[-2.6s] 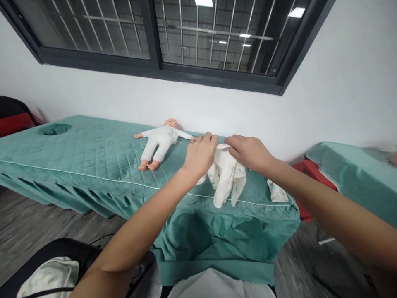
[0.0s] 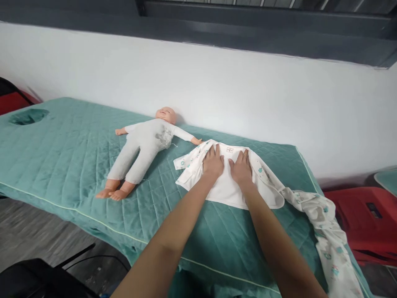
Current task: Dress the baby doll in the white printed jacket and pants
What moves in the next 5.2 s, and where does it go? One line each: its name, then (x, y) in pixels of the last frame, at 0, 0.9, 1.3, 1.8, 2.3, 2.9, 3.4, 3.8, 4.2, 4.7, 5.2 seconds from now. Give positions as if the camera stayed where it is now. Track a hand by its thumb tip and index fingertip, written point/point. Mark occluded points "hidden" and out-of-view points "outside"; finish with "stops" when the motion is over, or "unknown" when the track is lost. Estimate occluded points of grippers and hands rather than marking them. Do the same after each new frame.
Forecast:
white printed baby jacket: (227, 175) (229, 172) (232, 179) (232, 181) (231, 180) (232, 178) (234, 180) (238, 181) (238, 179) (242, 180) (238, 180)
left hand: (222, 156)/(217, 145) (221, 172)/(211, 162) (220, 194)/(217, 188) (217, 196)/(215, 199) (180, 169)/(173, 162) (175, 159)/(180, 153) (172, 154)/(176, 145) (191, 159)/(193, 155) (192, 184)/(191, 175) (210, 199)/(219, 190) (207, 184)/(208, 184)
right hand: (232, 159)/(241, 152) (227, 177)/(235, 167) (240, 201)/(242, 192) (247, 203)/(249, 208) (209, 159)/(212, 154) (208, 153)/(214, 145) (216, 157)/(219, 148) (220, 157)/(222, 149) (214, 161)/(221, 151) (225, 159)/(228, 150) (216, 156)/(218, 160)

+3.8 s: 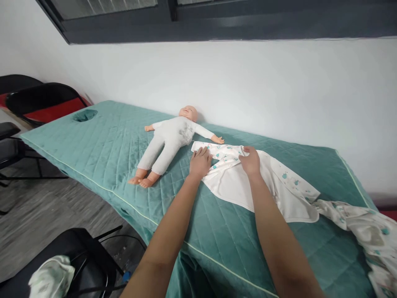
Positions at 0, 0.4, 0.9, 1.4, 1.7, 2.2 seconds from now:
left hand: (211, 156)/(213, 152) (211, 180)/(210, 171) (230, 197)/(240, 189) (228, 181)/(229, 182) (209, 180)/(207, 173) (219, 180)/(221, 177)
right hand: (241, 156)/(243, 148) (234, 159)/(242, 150) (247, 158)/(251, 150) (237, 154)/(239, 159) (234, 150)/(232, 155) (228, 163)/(232, 154)

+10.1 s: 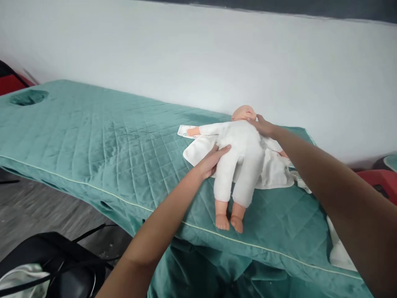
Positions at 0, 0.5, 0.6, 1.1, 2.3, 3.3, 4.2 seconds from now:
baby doll: (241, 145) (242, 145) (240, 149) (241, 147) (251, 155) (249, 155) (251, 150)
white printed baby jacket: (265, 166) (265, 166) (266, 168) (221, 158) stops
left hand: (231, 146)/(230, 143) (221, 137)/(225, 149) (220, 140)/(221, 146) (212, 139)/(212, 140) (199, 134)/(200, 137) (215, 137)/(214, 139) (213, 132)/(209, 133)
right hand: (246, 118)/(256, 116) (236, 115)/(240, 113) (223, 123)/(224, 118) (211, 131)/(217, 126) (220, 136)/(226, 133) (218, 136)/(222, 131) (278, 137)/(275, 137)

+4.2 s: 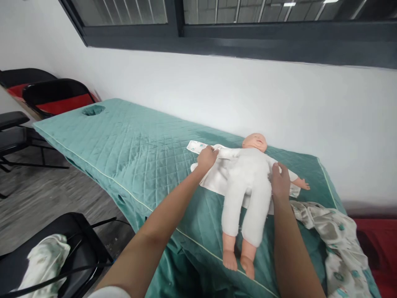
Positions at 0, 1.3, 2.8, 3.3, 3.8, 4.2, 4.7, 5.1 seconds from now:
baby doll: (251, 172) (238, 171) (233, 163) (231, 165) (230, 163) stops
white printed baby jacket: (221, 175) (224, 164) hidden (228, 157) (245, 180) (248, 178) (250, 176) (248, 169)
left hand: (217, 151)/(214, 151) (220, 191)/(227, 179) (283, 174)/(284, 168) (272, 166)/(277, 168) (269, 161)/(274, 161) (267, 168)/(269, 164) (264, 166)/(264, 165) (258, 167)/(263, 163)
right hand: (276, 164)/(277, 163) (251, 162)/(256, 155) unknown

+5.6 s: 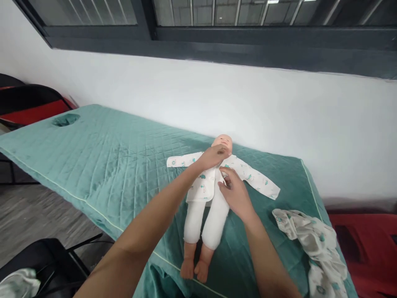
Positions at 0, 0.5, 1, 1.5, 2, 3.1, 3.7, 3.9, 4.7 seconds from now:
baby doll: (215, 180) (215, 180) (215, 180) (215, 180) (215, 180) (216, 182) (221, 173) stops
white printed baby jacket: (214, 179) (216, 177) (212, 179) (213, 179) (216, 180) (217, 180) (223, 171) stops
left hand: (230, 154)/(230, 154) (225, 155)/(228, 153) (198, 169)/(202, 165) (188, 206)/(192, 197) (187, 202)/(189, 201) (197, 170)/(203, 171) (208, 160)/(212, 160) (207, 158)/(211, 159) (174, 153)/(173, 148)
right hand: (221, 183)/(218, 171) (220, 193)/(221, 197) (215, 181)/(215, 171) (227, 203)/(233, 187) (231, 214)/(234, 200) (240, 181)/(237, 185) (248, 170)/(242, 165) (247, 170)/(241, 166) (251, 177)/(251, 178)

